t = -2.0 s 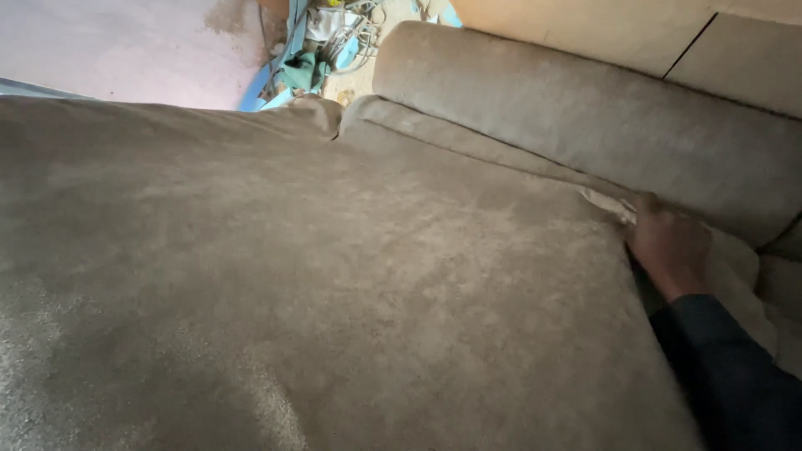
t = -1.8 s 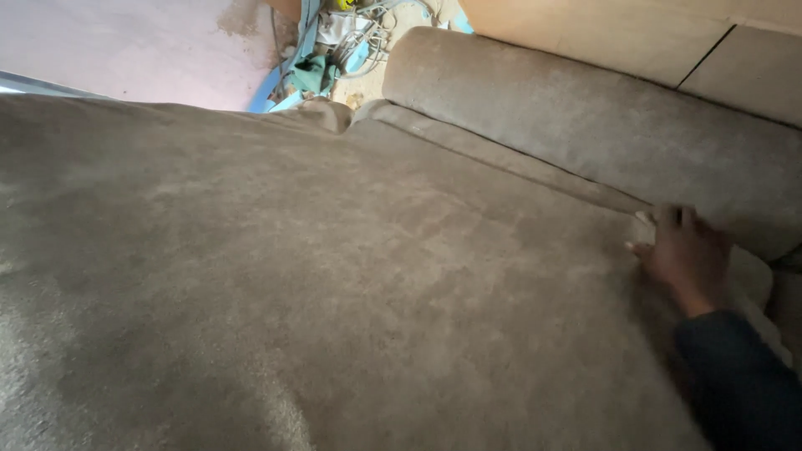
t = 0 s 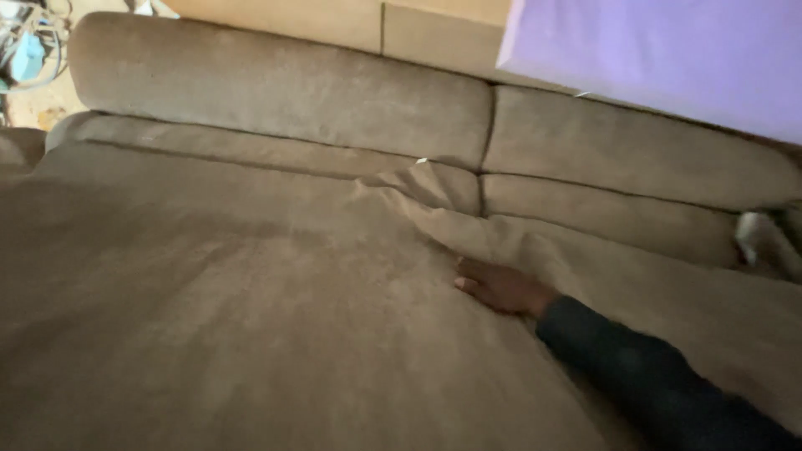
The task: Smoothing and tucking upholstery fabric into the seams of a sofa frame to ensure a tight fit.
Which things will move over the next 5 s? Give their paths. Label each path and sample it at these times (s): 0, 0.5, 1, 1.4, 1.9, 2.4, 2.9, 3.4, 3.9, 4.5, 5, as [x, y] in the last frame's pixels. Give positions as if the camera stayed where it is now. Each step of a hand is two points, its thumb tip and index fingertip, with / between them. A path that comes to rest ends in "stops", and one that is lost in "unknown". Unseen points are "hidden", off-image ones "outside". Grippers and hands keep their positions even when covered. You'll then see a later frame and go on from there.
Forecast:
grey-brown upholstery fabric: [351, 319] outside outside outside outside outside outside outside outside outside outside
right hand: [458, 284]/[458, 273] outside unknown

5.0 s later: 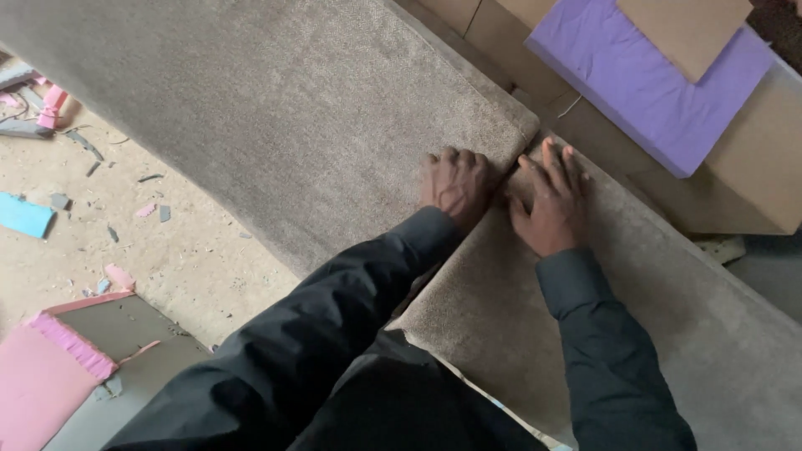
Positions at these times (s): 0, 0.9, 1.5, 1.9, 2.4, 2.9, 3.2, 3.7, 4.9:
grey-brown upholstery fabric: [401, 169] [397, 173] [402, 189] [453, 209] [455, 242] [456, 234] [462, 226] [455, 228] [388, 187]
left hand: [479, 188]/[479, 168] [484, 182]/[479, 174] [417, 313]/[359, 253] [390, 324]/[389, 323] [365, 330]/[385, 339] [366, 322]/[378, 328] [403, 319]/[398, 314] [414, 320]/[415, 316] [393, 314]/[396, 312]
right hand: [514, 203]/[522, 162] [491, 213]/[496, 191] [525, 154]/[545, 122] [384, 304]/[374, 256] [482, 266]/[492, 231] [501, 221]/[515, 196] [432, 333]/[441, 289] [438, 322]/[438, 292] [500, 144]/[520, 71]

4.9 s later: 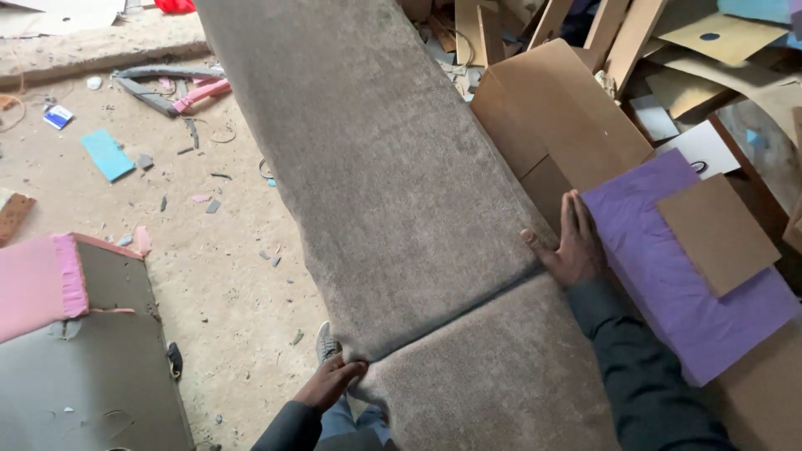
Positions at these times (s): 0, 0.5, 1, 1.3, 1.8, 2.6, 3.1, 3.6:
grey-brown upholstery fabric: [414, 244] [402, 212] [382, 179] [377, 165] [369, 154] [359, 128] [355, 123] [335, 90]
left hand: [363, 368]/[367, 368] [308, 286]/[321, 290] [272, 181]/[290, 209] [281, 196]/[296, 221] [290, 204]/[300, 239] [251, 138]/[275, 161] [252, 145]/[276, 174] [253, 166]/[268, 176]
right hand: [519, 240]/[553, 197] [324, 340]/[325, 277] [330, 336]/[325, 279] [341, 289]/[369, 237] [456, 179]/[491, 137] [277, 238]/[283, 182] outside [449, 66]/[450, 69]

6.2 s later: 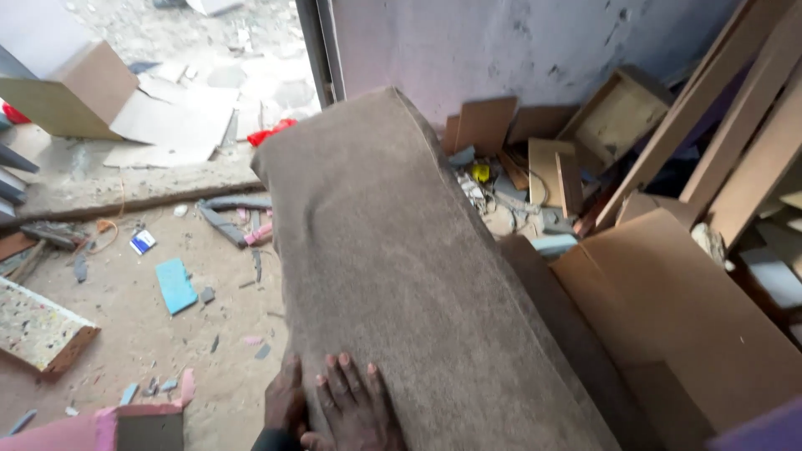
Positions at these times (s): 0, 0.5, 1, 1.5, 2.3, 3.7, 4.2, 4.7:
grey-brown upholstery fabric: [401, 288] [406, 304] [387, 286] [393, 283] outside outside outside outside
left hand: [293, 356]/[302, 370] [301, 348]/[322, 367] [299, 350]/[323, 367] [302, 356]/[325, 374] unknown
right hand: [301, 435]/[320, 378] [782, 196]/[752, 250] [411, 291]/[435, 238] [318, 296]/[342, 227] outside outside unknown

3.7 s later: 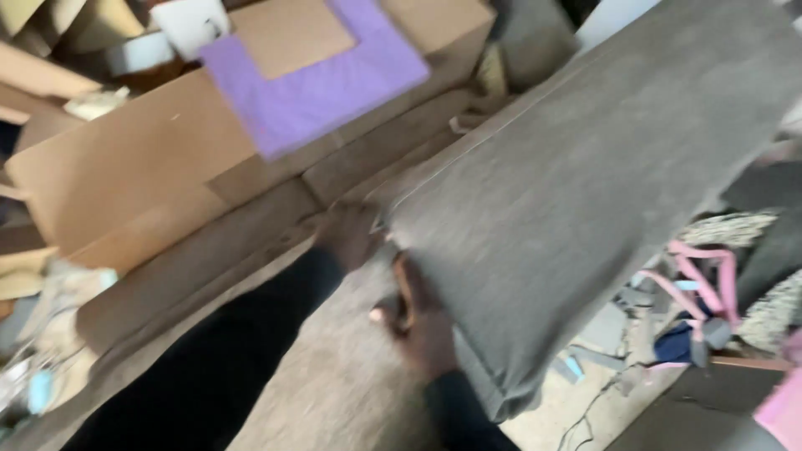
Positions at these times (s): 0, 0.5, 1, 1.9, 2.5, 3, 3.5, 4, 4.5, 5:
grey-brown upholstery fabric: [489, 269] [522, 213] [517, 202] [427, 264] [419, 295] [395, 304] [382, 310] [364, 331] [338, 352] [317, 358]
left hand: [392, 227]/[377, 206] [383, 218]/[360, 231] [356, 224]/[337, 248] [357, 200]/[350, 201] [314, 223]/[301, 233] [316, 218]/[311, 235] [280, 254]/[269, 249] [262, 253]/[255, 257] [275, 245]/[282, 245] [247, 280]/[252, 269]

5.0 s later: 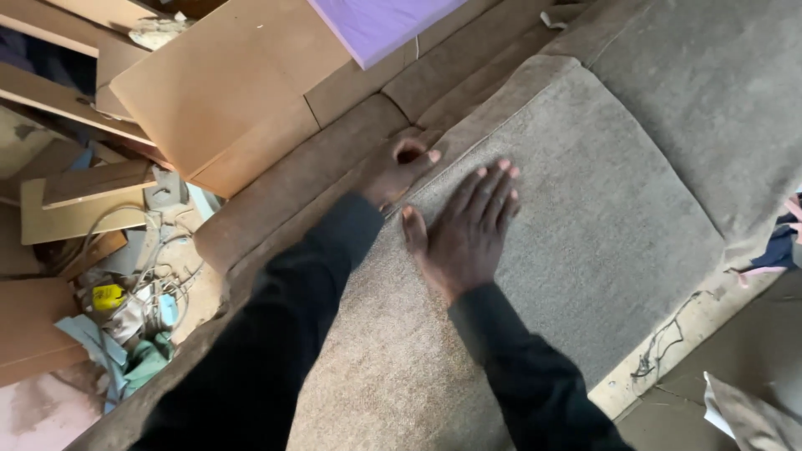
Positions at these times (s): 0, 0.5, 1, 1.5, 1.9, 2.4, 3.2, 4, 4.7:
grey-brown upholstery fabric: [545, 219] [565, 221] [560, 222] [558, 243] [509, 257] [534, 254] [545, 198] [480, 276] [508, 229]
left hand: [438, 155]/[430, 151] [408, 154]/[399, 161] [393, 145]/[386, 154] [413, 278]/[353, 235] [388, 249]/[347, 220] [367, 233]/[341, 227] [360, 225]/[342, 241] [649, 212]/[592, 220] [635, 212]/[578, 231]
right hand: [404, 209]/[483, 169] [456, 295]/[533, 249] [395, 203]/[457, 145] [439, 245]/[488, 197] [458, 408]/[529, 361] [375, 296]/[394, 224] [484, 209]/[505, 142] outside [589, 3]/outside

